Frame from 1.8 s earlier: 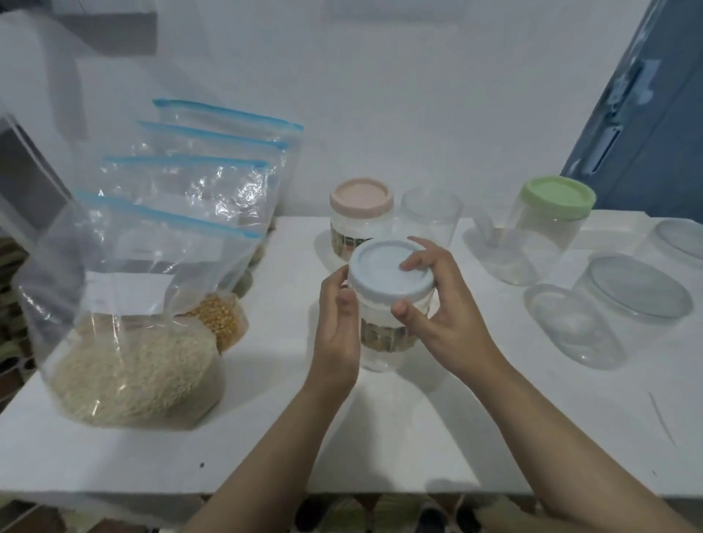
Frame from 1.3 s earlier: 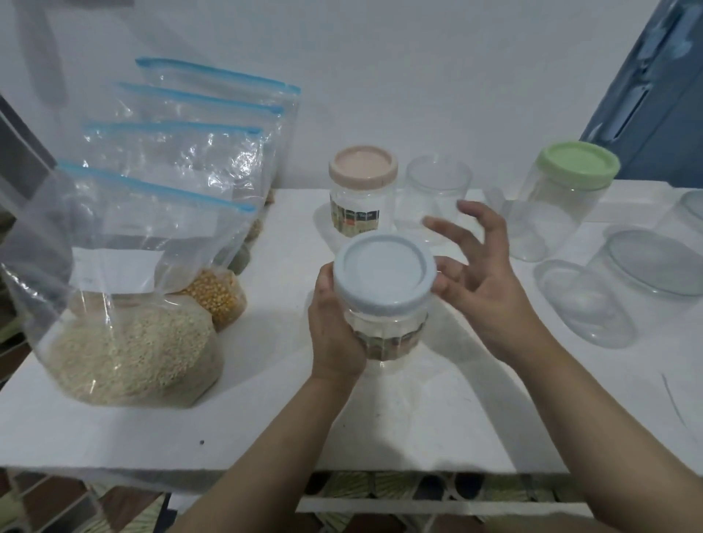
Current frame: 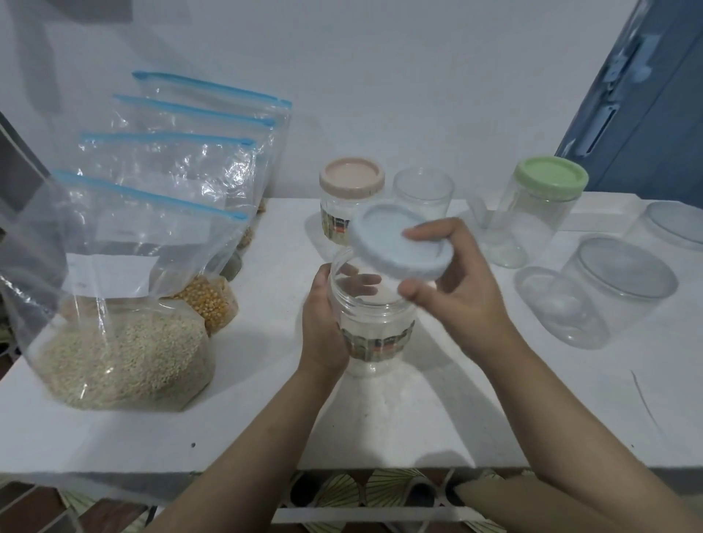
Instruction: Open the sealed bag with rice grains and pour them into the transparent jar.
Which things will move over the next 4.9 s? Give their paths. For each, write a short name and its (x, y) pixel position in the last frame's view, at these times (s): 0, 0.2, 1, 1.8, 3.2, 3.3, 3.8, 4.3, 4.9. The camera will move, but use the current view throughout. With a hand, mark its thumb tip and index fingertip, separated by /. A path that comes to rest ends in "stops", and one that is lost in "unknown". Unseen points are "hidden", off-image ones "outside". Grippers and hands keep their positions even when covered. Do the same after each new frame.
transparent jar with label: (375, 315) (376, 306) (376, 293) stops
pale blue jar lid: (400, 241) (474, 231) (446, 327) stops
zip bag of rice: (121, 302) (121, 302) (121, 302) (121, 302) (32, 297) outside outside outside outside
left hand: (333, 263)/(361, 267) (331, 265)/(359, 270) (302, 259)/(328, 243) (69, 189)/(48, 181) outside outside outside outside outside
right hand: (392, 284)/(408, 240) (505, 195)/(485, 201) (475, 255)/(459, 251) (148, 185)/(157, 174) (102, 167)/(92, 150) (56, 156)/(50, 149) outside (160, 165)/(137, 160) outside

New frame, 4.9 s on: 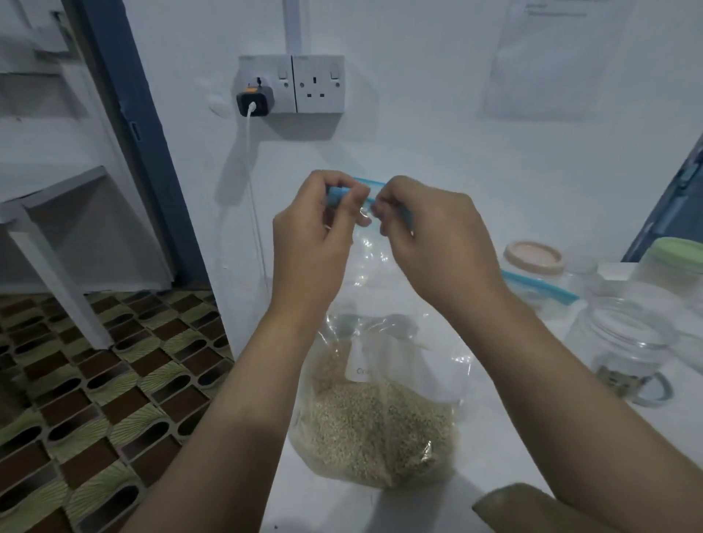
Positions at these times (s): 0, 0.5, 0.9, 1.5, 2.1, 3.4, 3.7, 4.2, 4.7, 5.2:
zip bag of rice: (382, 354) (397, 335) (393, 320) (383, 340) (401, 339) outside outside (698, 218) (694, 209) (702, 190)
left hand: (359, 183)/(358, 185) (340, 259)/(348, 286) (352, 233)/(346, 257) (274, 325)/(278, 353) (265, 296)/(279, 307) (344, 130)/(375, 156) (353, 74)/(401, 92) (402, 74)/(447, 101) (440, 34)/(467, 58) (454, 1)/(483, 23)
right hand: (380, 198)/(378, 206) (465, 135)/(451, 152) (509, 173)/(493, 171) (490, 195)/(472, 191) (540, 206)/(527, 198) outside outside outside outside outside

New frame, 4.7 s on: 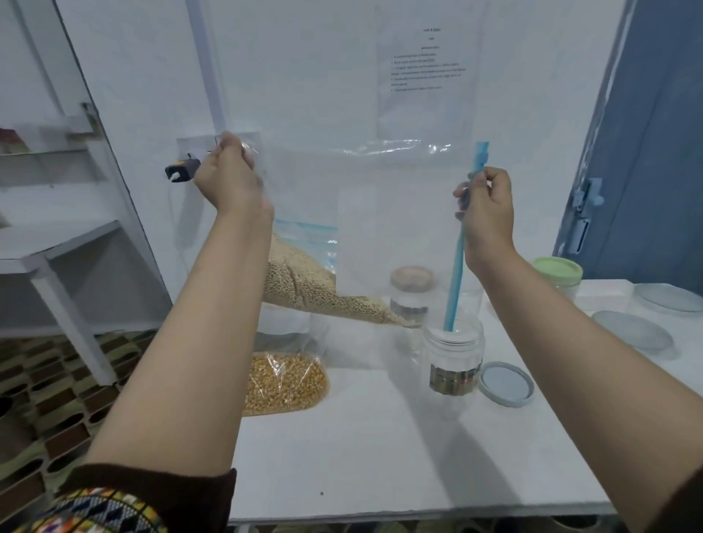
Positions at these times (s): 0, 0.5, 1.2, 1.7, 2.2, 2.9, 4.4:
zip bag of rice: (351, 236) (352, 226) (358, 221) (359, 221) (361, 220) (373, 221) (379, 223)
left hand: (235, 134)/(237, 150) (238, 115)/(243, 130) (245, 96)/(251, 110) (249, 88)/(257, 102) (249, 80)/(260, 95) (255, 91)/(266, 101) (275, 76)/(283, 83)
right hand: (482, 175)/(472, 178) (481, 179)/(473, 177) (495, 181)/(486, 178) (496, 185)/(489, 181) (503, 183)/(496, 177) (517, 182)/(508, 178) (518, 196)/(512, 186)

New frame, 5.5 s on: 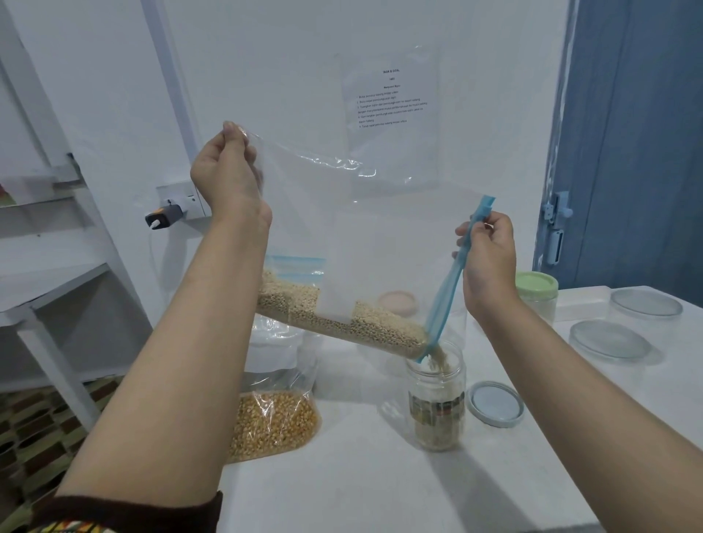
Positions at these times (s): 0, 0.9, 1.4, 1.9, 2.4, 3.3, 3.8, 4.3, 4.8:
left hand: (237, 126)/(243, 131) (244, 116)/(252, 122) (243, 114)/(253, 122) (246, 110)/(256, 119) (253, 108)/(265, 117) (271, 137)/(269, 120) (258, 178)/(260, 123) (261, 202)/(258, 124) (257, 202)/(258, 127)
right hand: (481, 224)/(473, 215) (484, 227)/(477, 216) (486, 225)/(478, 216) (488, 226)/(480, 217) (489, 230)/(481, 221) (491, 235)/(483, 225) (492, 238)/(485, 228) (494, 240)/(488, 230) (497, 242)/(490, 232)

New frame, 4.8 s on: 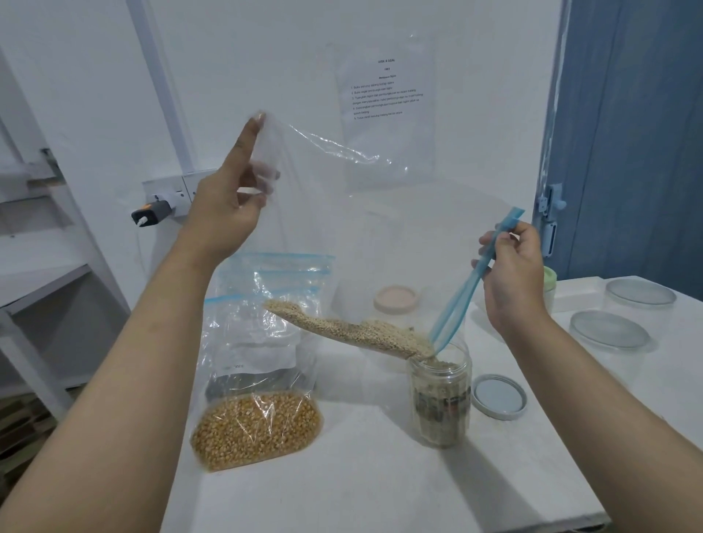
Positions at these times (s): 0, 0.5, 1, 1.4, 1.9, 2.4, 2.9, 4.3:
zip bag of rice: (365, 253) (371, 247) (376, 244) (382, 243) (386, 241) (394, 235) (396, 232) (406, 220)
left hand: (256, 195)/(258, 113) (263, 188)/(262, 112) (270, 170)/(274, 97) (276, 166)/(283, 90) (276, 161)/(287, 87) (278, 155)/(289, 79) (272, 152)/(286, 73) (292, 166)/(297, 139)
right hand: (503, 234)/(497, 224) (507, 235)/(501, 224) (511, 232)/(505, 221) (503, 240)/(507, 223) (505, 238)/(502, 223) (509, 234)/(506, 222) (513, 235)/(509, 224) (529, 246)/(513, 246)

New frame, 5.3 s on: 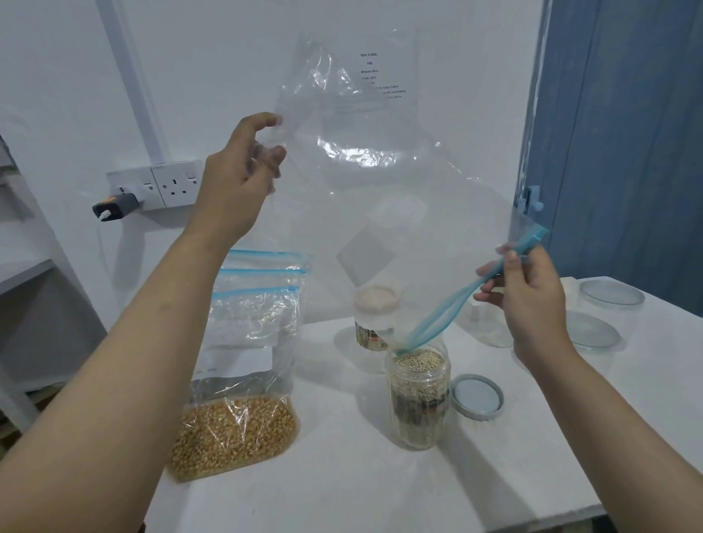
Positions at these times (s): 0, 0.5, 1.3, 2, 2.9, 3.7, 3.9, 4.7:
zip bag of rice: (384, 209) (385, 208) (371, 200) (369, 211) (298, 293) (304, 389) (345, 425) (466, 472)
left hand: (278, 146)/(280, 120) (278, 143)/(284, 116) (258, 134)/(257, 111) (258, 147)/(257, 126) (196, 304)/(193, 299) (239, 435)/(203, 405) (257, 415)/(213, 393) (387, 375)/(397, 390)
right hand: (517, 249)/(502, 248) (511, 251)/(497, 252) (498, 224)/(489, 230) (497, 228)/(488, 233) (394, 245)/(390, 254) (366, 340)/(352, 320) (413, 372)/(381, 358) (585, 458)/(581, 434)

